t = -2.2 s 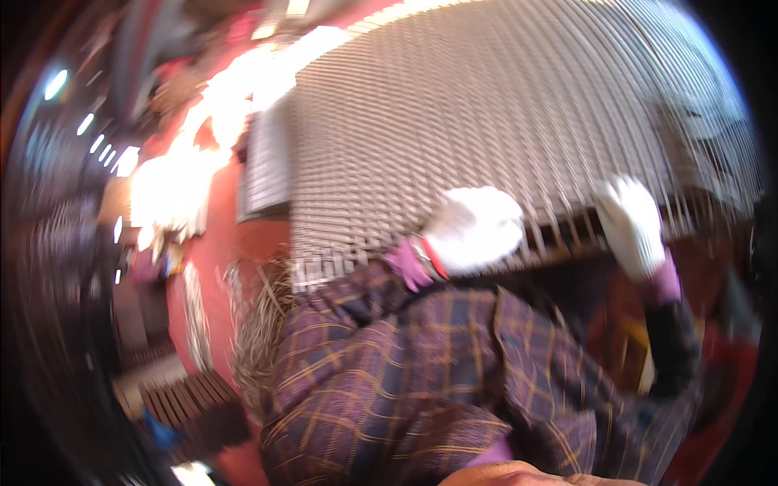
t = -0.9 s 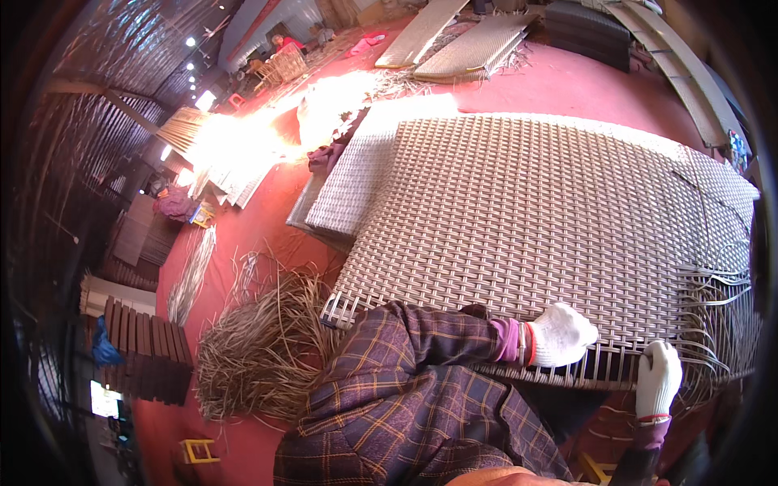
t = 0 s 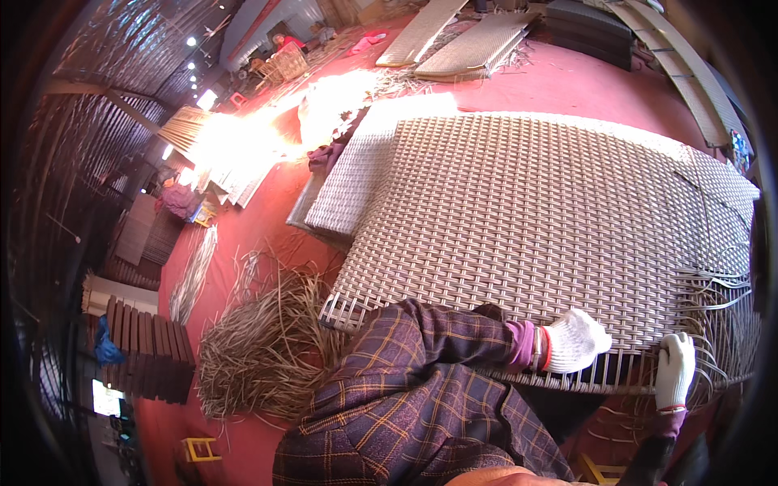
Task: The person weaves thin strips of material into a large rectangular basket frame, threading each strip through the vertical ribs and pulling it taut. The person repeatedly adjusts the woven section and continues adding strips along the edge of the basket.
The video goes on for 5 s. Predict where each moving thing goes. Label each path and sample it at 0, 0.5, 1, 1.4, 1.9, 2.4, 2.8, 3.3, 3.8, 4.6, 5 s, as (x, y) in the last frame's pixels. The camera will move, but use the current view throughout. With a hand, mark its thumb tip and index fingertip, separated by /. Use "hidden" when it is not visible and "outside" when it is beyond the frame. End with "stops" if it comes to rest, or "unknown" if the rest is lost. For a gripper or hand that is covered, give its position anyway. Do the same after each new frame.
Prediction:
left hand: (590, 353)/(592, 346) (554, 341)/(558, 330) (459, 339)/(455, 333) (466, 331)/(461, 328) (417, 323)/(414, 320) (419, 320)/(417, 316) (446, 329)/(444, 323) (457, 326)/(452, 321) stops
right hand: (667, 353)/(669, 348) (562, 358)/(565, 354) (525, 346)/(523, 340) (531, 342)/(529, 336) (482, 337)/(482, 333) (483, 335)/(484, 330) (483, 334)/(484, 329) (482, 317)/(481, 310) (531, 457)/(508, 361) (599, 327)/(622, 238) (628, 304)/(643, 240)

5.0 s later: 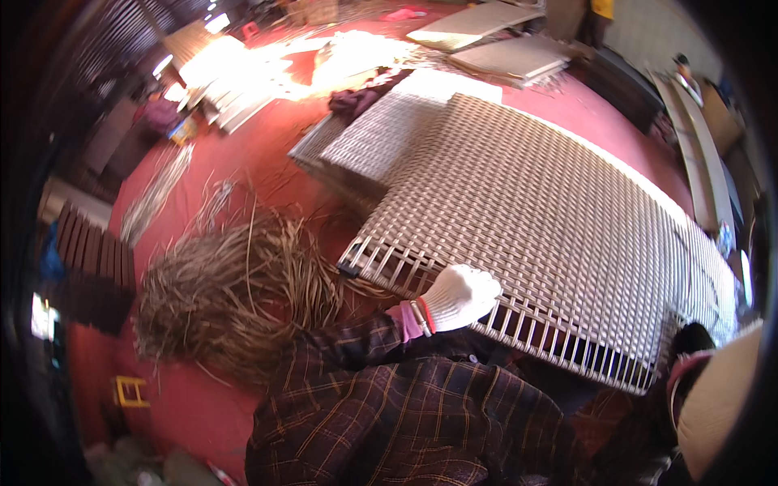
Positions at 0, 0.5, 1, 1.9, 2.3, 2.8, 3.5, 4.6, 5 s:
left hand: (492, 301)/(488, 295) (496, 298)/(491, 293) (494, 298)/(491, 293) (371, 247)/(369, 239) (377, 247)/(381, 236) (413, 265)/(413, 257) (371, 238)/(370, 235) (371, 251)/(387, 255) (357, 251)/(360, 251)
right hand: (683, 294)/(696, 255) (694, 279)/(700, 251) (698, 273)/(698, 251) (444, 276)/(438, 264) (445, 268)/(444, 259) (475, 294)/(469, 275) (476, 291)/(475, 275) (428, 318)/(416, 304) (419, 313)/(409, 301)

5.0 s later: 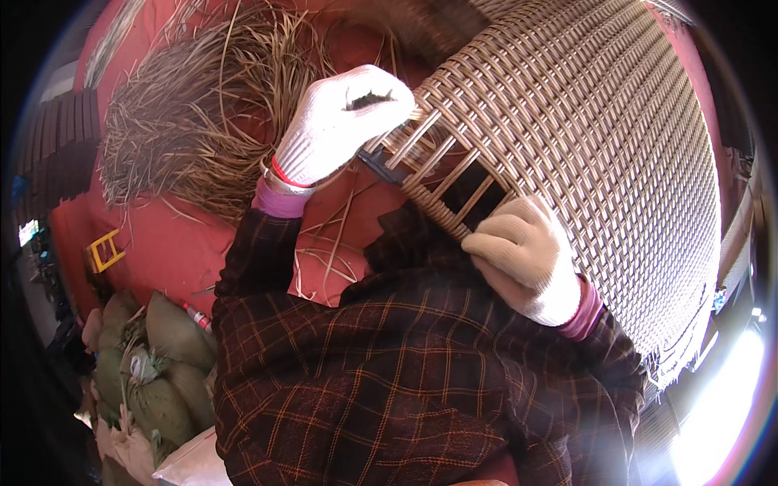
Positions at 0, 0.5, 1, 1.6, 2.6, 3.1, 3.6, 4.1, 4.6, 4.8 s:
pair of thin brown rattan strips: (411, 122) (415, 122) (423, 122) (379, 118) (377, 108) (380, 67) (366, 52) stops
left hand: (397, 108)/(403, 105) (396, 116)/(400, 113) (401, 120)/(416, 114) (395, 83)/(411, 84) (392, 96)/(392, 88) (358, 67)/(367, 56) (337, 60)/(343, 75) (411, 140)/(420, 138) (412, 128)/(431, 107) (380, 103)/(389, 89)
right hand: (477, 257)/(472, 245) (474, 252)/(469, 240) (474, 246)/(466, 233) (475, 249)/(465, 232) (501, 145)/(484, 128) (390, 75)/(381, 69) (392, 62)/(380, 66) (400, 61)/(389, 67) (401, 63)/(390, 67) (392, 65)/(387, 72)

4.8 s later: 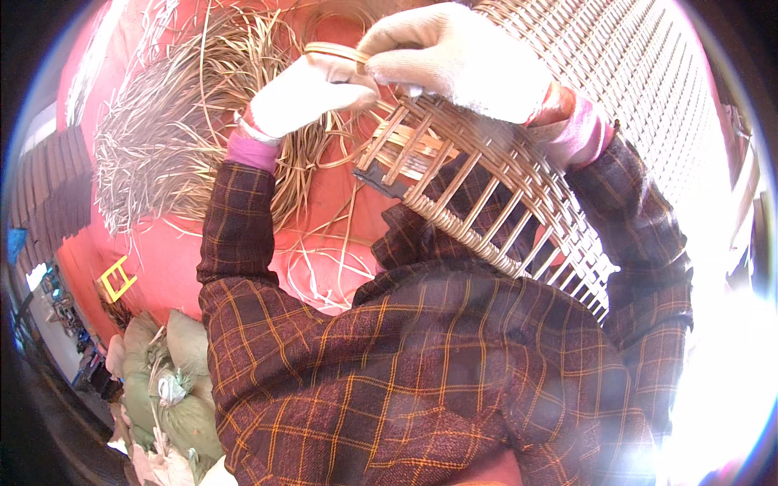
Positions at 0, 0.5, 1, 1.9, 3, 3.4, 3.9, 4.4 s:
pair of thin brown rattan strips: (337, 52) (313, 79) (192, 51) (265, 44) (443, 31) outside (626, 33) (610, 83)
left hand: (367, 103)/(374, 86) (265, 61)/(296, 35) (109, 83)/(106, 77) (219, 21)/(242, 4) (375, 46)/(360, 48) outside outside outside
right hand: (372, 68)/(368, 74) (356, 83)/(344, 77) (298, 66)/(303, 81) (293, 73)/(290, 81) (500, 54)/(506, 54) (696, 79)/(697, 87) (739, 182)/(737, 178) (719, 179)/(723, 150)

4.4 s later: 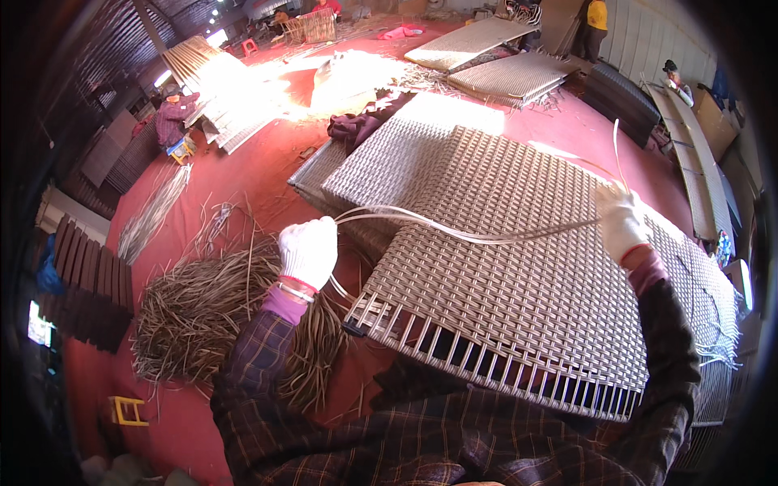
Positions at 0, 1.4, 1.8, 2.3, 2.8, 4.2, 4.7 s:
pair of thin brown rattan strips: (468, 236) (460, 217) (466, 234) (473, 242) (444, 236) (463, 277) (496, 270)
left hand: (329, 229)/(325, 235) (310, 244)/(305, 252) (344, 262)/(333, 219) (458, 253)/(459, 266) (346, 267)/(347, 278) (479, 272)/(492, 271) (475, 293)/(478, 289)
right hand: (606, 214)/(595, 192) (613, 199)/(605, 192) (596, 202)/(582, 196) (485, 224)/(465, 212) (557, 199)/(545, 193) (423, 298)/(409, 296) (408, 315)/(397, 307)

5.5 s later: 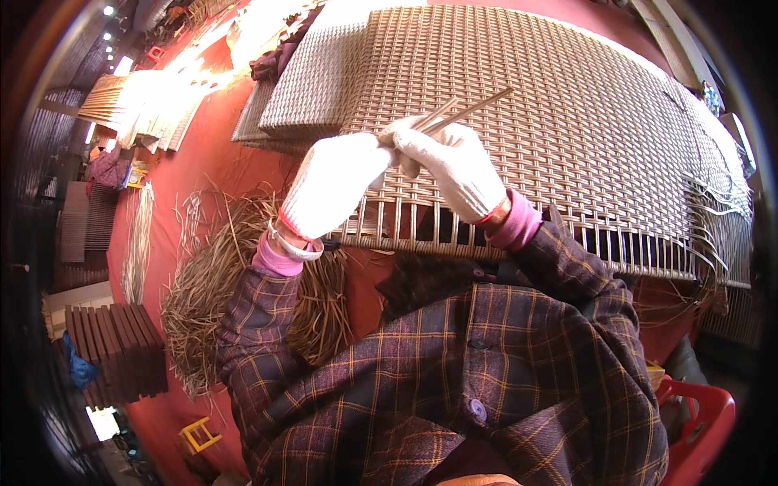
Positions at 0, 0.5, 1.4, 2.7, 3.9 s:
pair of thin brown rattan strips: (419, 128) (388, 167) (378, 159) (360, 182) (364, 197)
left hand: (382, 162)/(382, 168) (369, 175)/(376, 156) (344, 184)/(354, 174) (346, 193)/(357, 194) (351, 206)/(358, 202)
right hand: (399, 131)/(384, 142) (452, 127)/(434, 127) (413, 140)/(402, 142) (367, 175)/(363, 180) (375, 190)/(374, 209)

